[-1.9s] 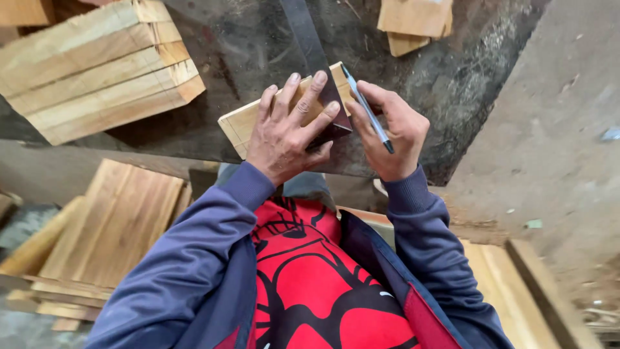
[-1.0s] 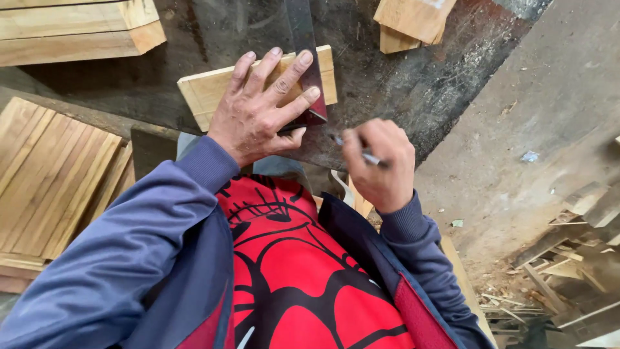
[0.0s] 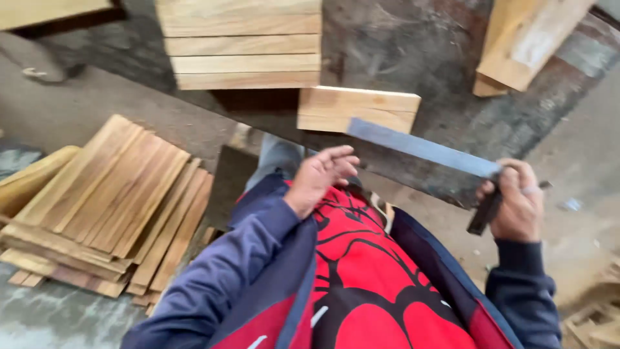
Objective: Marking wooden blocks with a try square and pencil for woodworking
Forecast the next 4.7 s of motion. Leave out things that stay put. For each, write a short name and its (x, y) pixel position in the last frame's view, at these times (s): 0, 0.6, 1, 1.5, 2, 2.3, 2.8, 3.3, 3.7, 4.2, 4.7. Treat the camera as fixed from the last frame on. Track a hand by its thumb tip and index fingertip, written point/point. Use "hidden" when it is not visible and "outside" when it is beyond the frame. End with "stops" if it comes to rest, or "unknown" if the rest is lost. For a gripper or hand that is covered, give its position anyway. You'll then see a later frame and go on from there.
light wooden block with angled end: (357, 111) (357, 111) (357, 111) (357, 111) (357, 111) (357, 111) (357, 111) (374, 122) stops
metal try square with black handle: (455, 160) (407, 142) (407, 143) (406, 140) (401, 140) (400, 141) (546, 147) (578, 269) (440, 245) (420, 162) (412, 148)
pen with black ends: (528, 191) (476, 159) (477, 160) (476, 156) (476, 149) (472, 149) (540, 211) (557, 327) (493, 260) (437, 202) (443, 181)
left hand: (347, 169)/(349, 150) (314, 135)/(315, 141) (316, 136)/(314, 141) (314, 134)/(316, 138) (315, 134)/(313, 141) (314, 134)/(313, 141) (365, 158)/(377, 101) (370, 133)/(373, 122) (414, 269)/(432, 236) (372, 143)/(373, 139) (394, 98)/(391, 98)
right hand: (508, 167)/(502, 167) (459, 140)/(453, 142) (457, 141)/(453, 144) (459, 137)/(453, 140) (455, 139)/(448, 137) (454, 139)/(447, 136) (542, 190)/(544, 174) (575, 304)/(553, 269) (474, 238)/(443, 227) (408, 203)/(407, 201) (426, 179)/(414, 171)

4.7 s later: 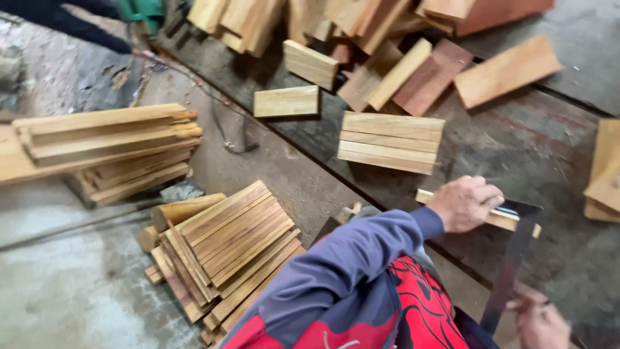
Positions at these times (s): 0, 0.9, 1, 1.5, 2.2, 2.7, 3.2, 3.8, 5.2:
light wooden block with angled end: (479, 213) (486, 215) (486, 216) (488, 217) (488, 218) (499, 224) (500, 223) (497, 221) (501, 211)
metal try square with black handle: (516, 254) (518, 263) (518, 261) (520, 262) (519, 261) (522, 263) (524, 262) (521, 258) (537, 245)
pen with black ends: (550, 292) (565, 260) (562, 259) (565, 259) (565, 259) (585, 263) (582, 270) (599, 277) (564, 254)
left hand: (500, 200)/(497, 201) (509, 215)/(515, 210) (508, 214)/(514, 209) (510, 214)/(516, 210) (508, 214)/(515, 210) (512, 216)/(517, 211) (512, 215)/(518, 210) (507, 212)/(514, 208) (514, 200)/(530, 200)
right hand: (533, 297)/(519, 286) (543, 242)/(541, 236) (539, 240)/(539, 235) (538, 239)/(538, 233) (538, 239)/(537, 235) (568, 246)/(562, 247) (574, 259)/(585, 251) (598, 266)/(588, 286) (540, 232)/(545, 227)

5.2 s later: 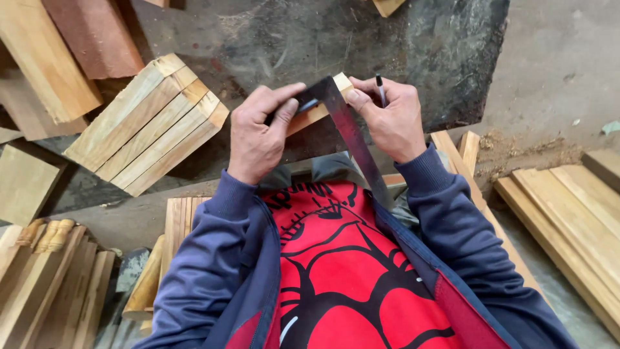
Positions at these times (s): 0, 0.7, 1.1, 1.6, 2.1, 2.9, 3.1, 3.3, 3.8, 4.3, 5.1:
light wooden block with angled end: (299, 113) (294, 112) (286, 108) (312, 112) (315, 113) (314, 109) (314, 108) (313, 109) (311, 110) (310, 113) (303, 114)
metal try square with black handle: (349, 126) (468, 72) (362, 98) (346, 128) (351, 130) (354, 126) (354, 126) (354, 126) (354, 124) (354, 127) (436, 142)
pen with black ends: (382, 95) (470, 139) (380, 150) (389, 102) (385, 101) (384, 101) (383, 100) (383, 100) (383, 99) (384, 101) (442, 220)
left hand: (293, 100)/(303, 85) (314, 125)/(315, 99) (302, 126)/(251, 82) (307, 100)/(306, 90) (309, 105)/(308, 96) (310, 101)/(309, 90) (310, 101)/(308, 91) (309, 101)/(307, 89) (308, 100)/(307, 89) (311, 103)/(308, 93) (362, 184)/(361, 179)
right hand: (349, 92)/(349, 81) (449, 120)/(445, 127) (361, 140)/(360, 146) (363, 86)/(357, 78) (359, 88)/(352, 92) (361, 87)/(352, 85) (361, 86)/(351, 84) (361, 86)/(351, 84) (360, 86)/(352, 83) (360, 88)/(351, 85) (418, 197)/(416, 189)

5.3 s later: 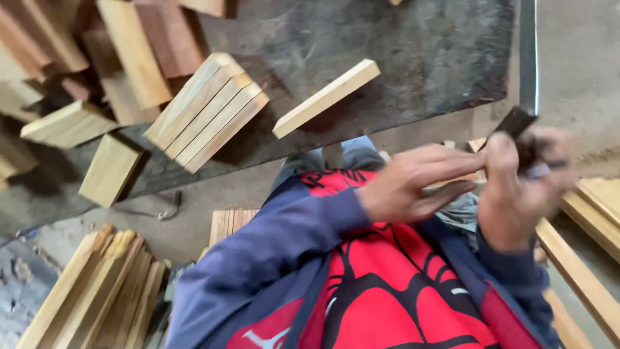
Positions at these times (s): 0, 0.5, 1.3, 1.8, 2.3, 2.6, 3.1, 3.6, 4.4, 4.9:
light wooden block with angled end: (325, 98) (326, 78) (321, 102) (319, 101) (314, 97) stops
metal try square with black handle: (529, 97) (562, 100) (528, 42) (317, 65) (329, 51) stops
pen with black ends: (536, 172) (576, 154) (514, 121) (376, 117) (385, 101) (385, 99) (385, 98) (384, 97) (377, 80) (385, 95)
left hand: (470, 191)/(487, 163) (327, 100)/(377, 102) (320, 117)/(313, 100) (359, 119)/(335, 84) (338, 100)/(342, 85) stops
right hand: (505, 135)/(515, 147) (558, 133)/(570, 137) (506, 97)/(523, 89) (359, 106)/(357, 103) (363, 95)/(358, 96) (362, 94)/(358, 96) (362, 94)/(356, 95) (364, 91)/(357, 94) (364, 83)/(363, 74) (369, 79)/(368, 86)

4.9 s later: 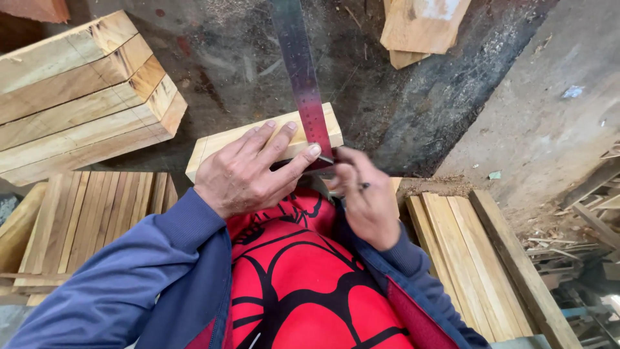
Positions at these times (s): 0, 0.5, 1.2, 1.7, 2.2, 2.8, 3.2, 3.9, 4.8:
light wooden block with angled end: (264, 143) (257, 158) (303, 182) (306, 156) (323, 146) (327, 140) (325, 140) (322, 138) (302, 135)
metal try square with black handle: (308, 100) (309, 102) (553, 225) (459, 193) (334, 103) (334, 106) (334, 107) (334, 106) (334, 92)
pen with black ends: (353, 188) (346, 182) (479, 269) (430, 249) (359, 152) (357, 154) (357, 155) (356, 156) (405, 185)
left hand: (302, 171)/(311, 154) (299, 178)/(314, 151) (278, 166)/(291, 156) (290, 163)/(301, 112) (326, 158)/(341, 126) (329, 153)/(340, 129) (328, 152)/(339, 127) (326, 151)/(341, 126) (334, 153)/(339, 125)
right hand: (342, 166)/(334, 157) (329, 156)/(314, 163) (499, 252)/(493, 246) (443, 229)/(440, 216) (339, 138)/(336, 141) (339, 138)/(336, 135) (342, 139)/(336, 134) (340, 140)/(337, 131) (414, 174)/(383, 161)

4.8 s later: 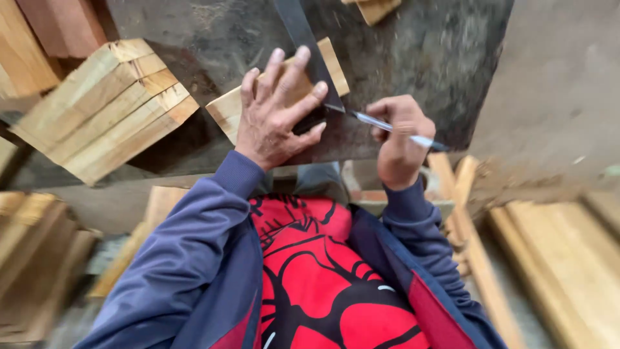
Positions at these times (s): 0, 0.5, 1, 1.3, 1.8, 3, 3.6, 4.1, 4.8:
light wooden block with angled end: (279, 97) (263, 93) (262, 94) (262, 94) (263, 93) (269, 128) (269, 100) (279, 88) (283, 84)
metal try square with black handle: (310, 56) (306, 48) (308, 52) (308, 53) (309, 53) (453, 214) (309, 109) (318, 100) (321, 97)
pen with black ends: (397, 130) (345, 81) (350, 89) (363, 105) (367, 116) (513, 242) (357, 112) (362, 108) (361, 107)
left hand: (327, 120)/(324, 89) (318, 113)/(315, 83) (318, 113)/(315, 84) (318, 114)/(316, 85) (318, 112)/(315, 84) (358, 201)/(342, 162) (272, 75)/(269, 65) (280, 75)/(279, 64) (280, 73)/(281, 61)
right hand: (399, 111)/(371, 111) (327, 69)/(328, 59) (333, 75)/(329, 70) (344, 92)/(340, 91) (347, 100)/(344, 102) (482, 218)/(478, 209) (334, 99)/(337, 86) stops

